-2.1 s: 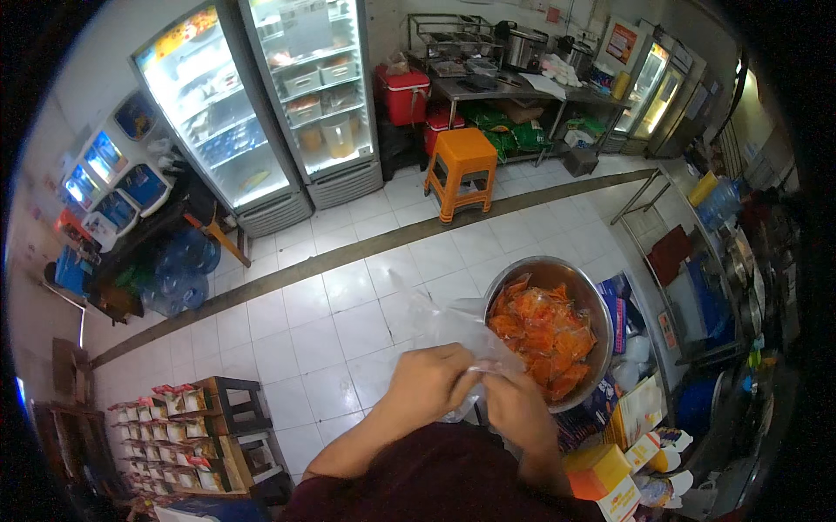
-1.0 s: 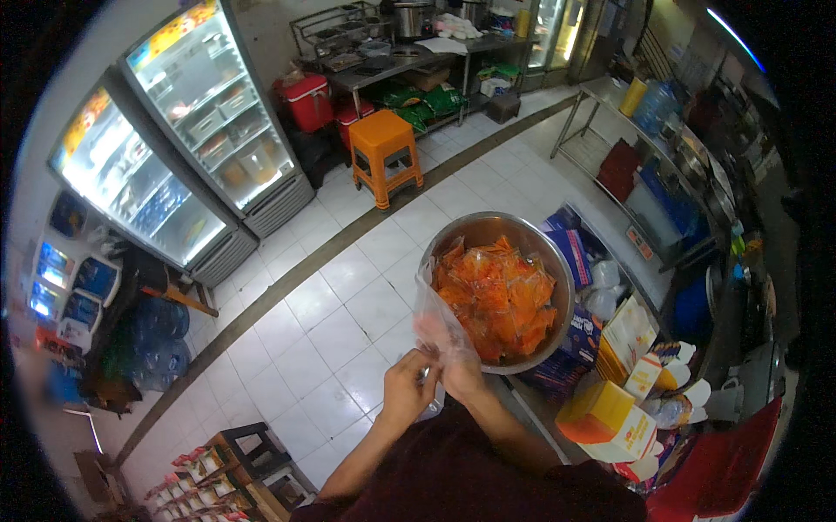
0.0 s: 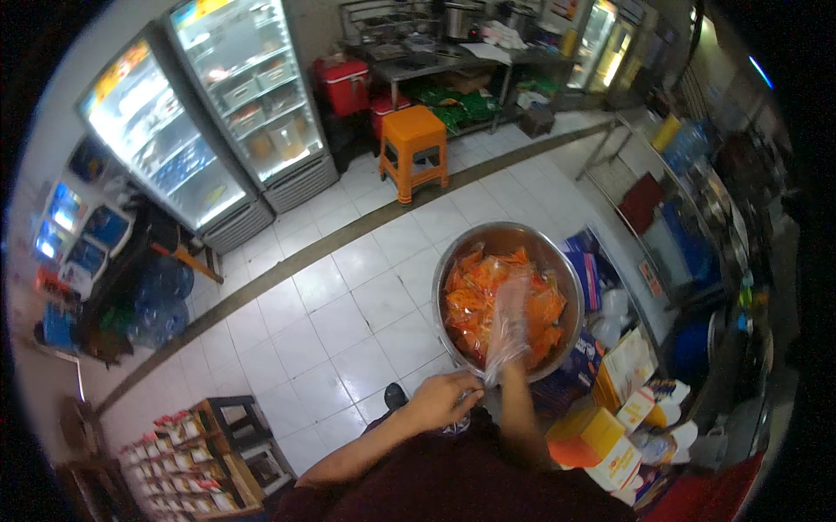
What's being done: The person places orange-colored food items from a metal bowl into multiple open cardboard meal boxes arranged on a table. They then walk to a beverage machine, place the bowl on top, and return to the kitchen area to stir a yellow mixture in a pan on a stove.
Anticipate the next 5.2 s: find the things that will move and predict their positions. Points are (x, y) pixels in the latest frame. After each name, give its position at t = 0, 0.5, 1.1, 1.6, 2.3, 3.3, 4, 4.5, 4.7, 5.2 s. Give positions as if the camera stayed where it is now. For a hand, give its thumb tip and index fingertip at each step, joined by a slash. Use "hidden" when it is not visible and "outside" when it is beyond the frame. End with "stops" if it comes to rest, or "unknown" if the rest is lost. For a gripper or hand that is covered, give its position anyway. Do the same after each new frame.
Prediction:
metal bowl of orange sauce packets: (508, 301) (504, 300) (293, 385) (251, 448) (245, 462) (244, 491) stops
orange sauce packet: hidden hidden hidden hidden hidden hidden (239, 458) (204, 488) (215, 495) (229, 501)
crumpled clear plastic glove: (453, 425) (440, 380) hidden hidden (286, 498) outside outside stops
left hand: (479, 398)/(477, 387) (456, 337)/(446, 330) (269, 435)/(267, 427) (274, 493)/(277, 492) (277, 498)/(278, 495) (273, 521)/(273, 519) stops
right hand: (496, 310)/(518, 285) (535, 249)/(550, 240) (304, 315)/(318, 303) (226, 401)/(228, 388) (219, 464)/(219, 462) (232, 479)/(229, 481) (237, 465)/(233, 457) (198, 487)/(199, 483) (209, 500)/(210, 497) (220, 497)/(219, 493)

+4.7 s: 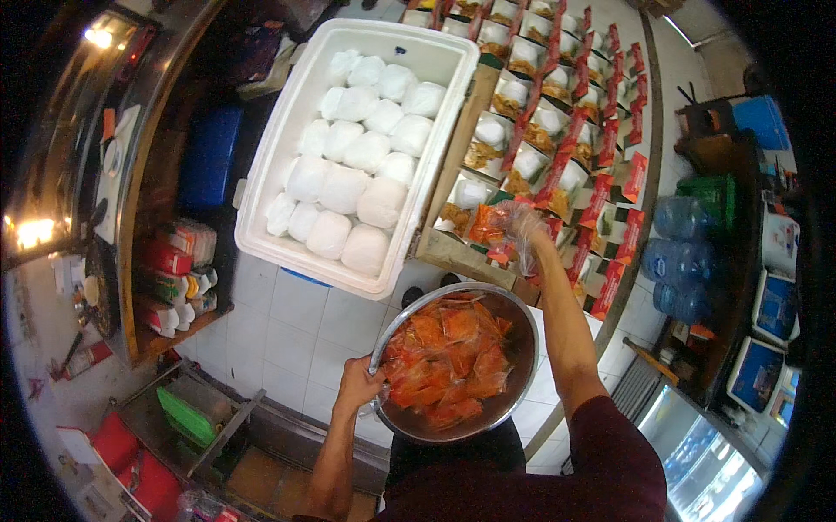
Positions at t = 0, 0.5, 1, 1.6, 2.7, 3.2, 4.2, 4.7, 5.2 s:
metal bowl of orange sauce packets: (455, 363) (451, 361) (454, 360) (462, 362) (455, 365) (442, 360) (505, 336) (492, 344) (503, 345)
orange sauce packet: (487, 224) (462, 187) stops
orange sauce packet: hidden hidden hidden (553, 251) (512, 249) stops
crumpled clear plastic glove: (367, 406) (369, 410) (365, 394) (367, 377) (361, 386) (352, 383) (438, 376) (423, 370) (434, 370)
left hand: (381, 371)/(385, 366) (378, 374)/(382, 369) (383, 358)/(387, 355) (387, 348)/(389, 347) (380, 356)/(385, 352) (366, 355)/(371, 349) (443, 338)/(444, 333) (434, 344)/(434, 340) (448, 345)/(446, 338)
right hand: (491, 213)/(492, 211) (477, 188)/(484, 188) (465, 340)/(470, 321) (550, 249)/(548, 251) (505, 252)/(511, 256) (520, 350)/(522, 353) (562, 331)/(564, 331) (546, 322)/(557, 316) (548, 319)/(547, 320)

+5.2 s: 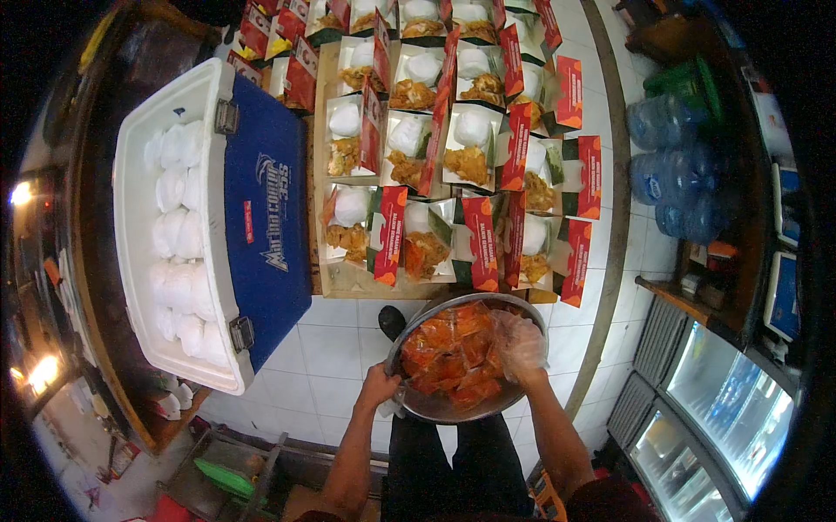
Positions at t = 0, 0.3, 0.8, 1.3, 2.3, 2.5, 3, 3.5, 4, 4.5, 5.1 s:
orange sauce packet: (500, 350) (515, 298) (487, 238) (468, 212) stops
orange sauce packet: hidden hidden hidden hidden (495, 335) (555, 255) (522, 231) (526, 238) stops
orange sauce packet: hidden hidden hidden hidden hidden hidden hidden hidden (497, 359) (554, 179) (524, 188)
right hand: (498, 325)/(501, 324) (542, 289)/(536, 281) (493, 233)/(493, 233) (475, 208)/(476, 209) (514, 337)/(510, 333) (560, 265)/(562, 265) (528, 217)/(531, 227) (527, 284)/(532, 282) (503, 352)/(510, 345) (556, 185)/(561, 180) (551, 190)/(557, 192)

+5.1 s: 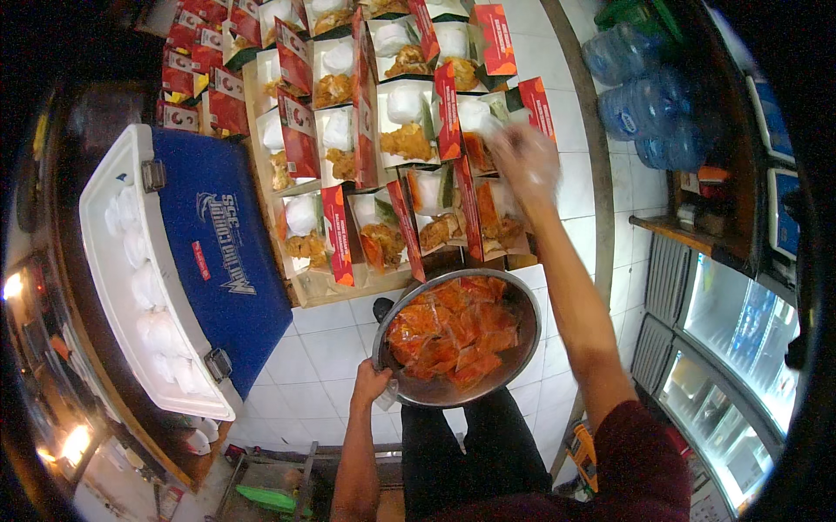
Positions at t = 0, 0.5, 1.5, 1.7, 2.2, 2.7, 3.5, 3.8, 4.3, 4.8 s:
orange sauce packet: hidden (474, 333) (418, 113) (438, 114) (404, 102) (403, 103) hidden hidden hidden hidden
orange sauce packet: hidden hidden hidden hidden hidden (463, 313) (323, 121) (338, 128) (352, 128) (340, 120)
left hand: (388, 371)/(388, 365) (390, 368)/(389, 359) (393, 364)/(390, 336) (393, 362)/(390, 335) (387, 365)/(385, 338) (387, 362)/(388, 350) (395, 363)/(389, 336) stops
right hand: (497, 147)/(507, 148) (475, 331)/(474, 319) (407, 107)/(424, 99) (406, 115)/(419, 105) (384, 100)/(404, 97) (459, 304)/(464, 297) (341, 114)/(350, 106) (344, 120)/(357, 119) (356, 126)/(361, 123) (335, 109)/(355, 106)

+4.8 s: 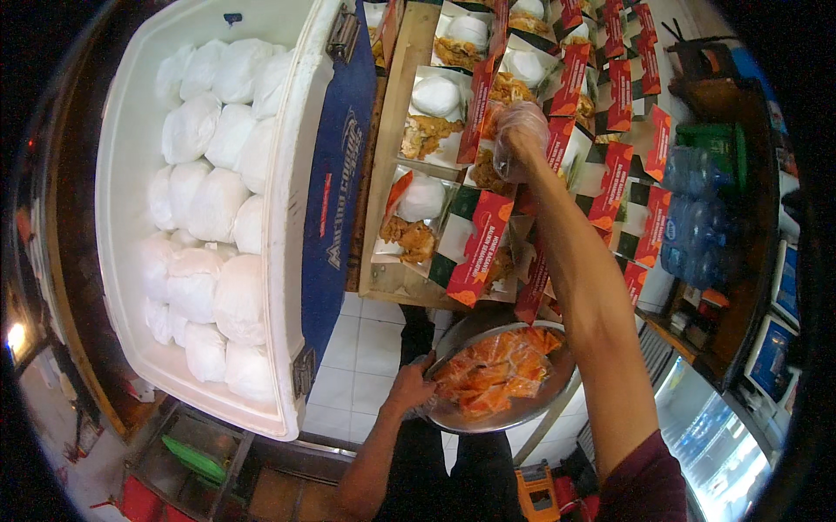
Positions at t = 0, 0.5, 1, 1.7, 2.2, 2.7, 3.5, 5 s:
metal bowl of orange sauce packets: (499, 372) (493, 376) (498, 373) (498, 371) (498, 372) (501, 368) (498, 371) (479, 362)
orange sauce packet: hidden hidden (494, 366) (427, 98) (454, 100) (435, 91) (425, 92) (429, 82)
left hand: (435, 383)/(432, 348) (428, 382)/(429, 349) (426, 380)/(428, 349) (443, 378)/(436, 348) (443, 379)/(439, 348) (438, 381)/(437, 348) (438, 384)/(434, 349) (405, 366)/(404, 360)
right hand: (493, 108)/(508, 116) (508, 363)/(505, 349) (492, 352)/(491, 341) (439, 80)/(441, 69) (466, 79)/(462, 74) (432, 74)/(438, 71) (423, 75)/(438, 78) (529, 354)/(532, 357)

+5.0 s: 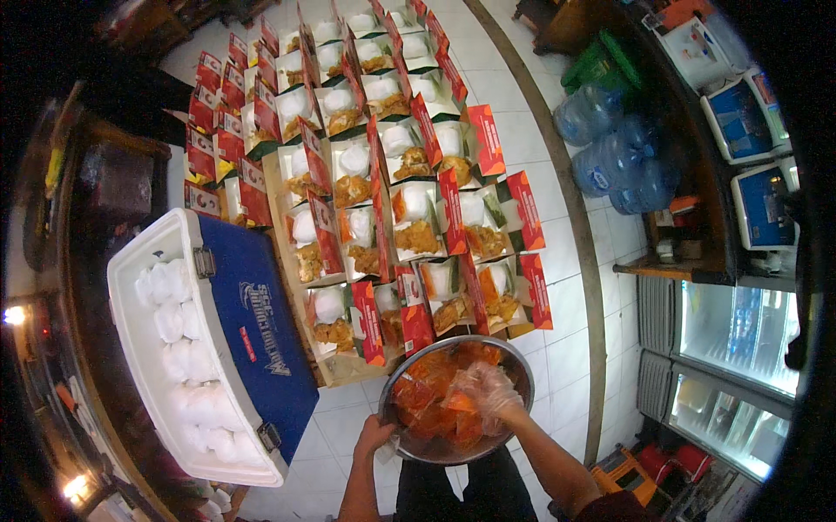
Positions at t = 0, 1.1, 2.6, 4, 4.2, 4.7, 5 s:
metal bowl of orange sauce packets: (456, 399) (467, 403) (586, 432) (617, 210) (619, 199) (619, 177) (620, 176)
orange sauce packet: (461, 398) (443, 160) stops
orange sauce packet: hidden hidden hidden (475, 83) (413, 110) (380, 144) (367, 147)
crumpled clear plastic glove: (387, 450) (407, 465) hidden hidden hidden hidden hidden
left hand: (392, 426)/(393, 422) (409, 442)/(407, 439) (621, 374)/(608, 372) (575, 157)/(573, 167) (571, 157)/(569, 164) stops
right hand: (462, 379)/(471, 379) (534, 283)/(541, 274) (624, 450)/(621, 443) (473, 61)/(476, 63) (398, 91)/(403, 95) (360, 137)/(361, 138) (367, 139)/(362, 135)

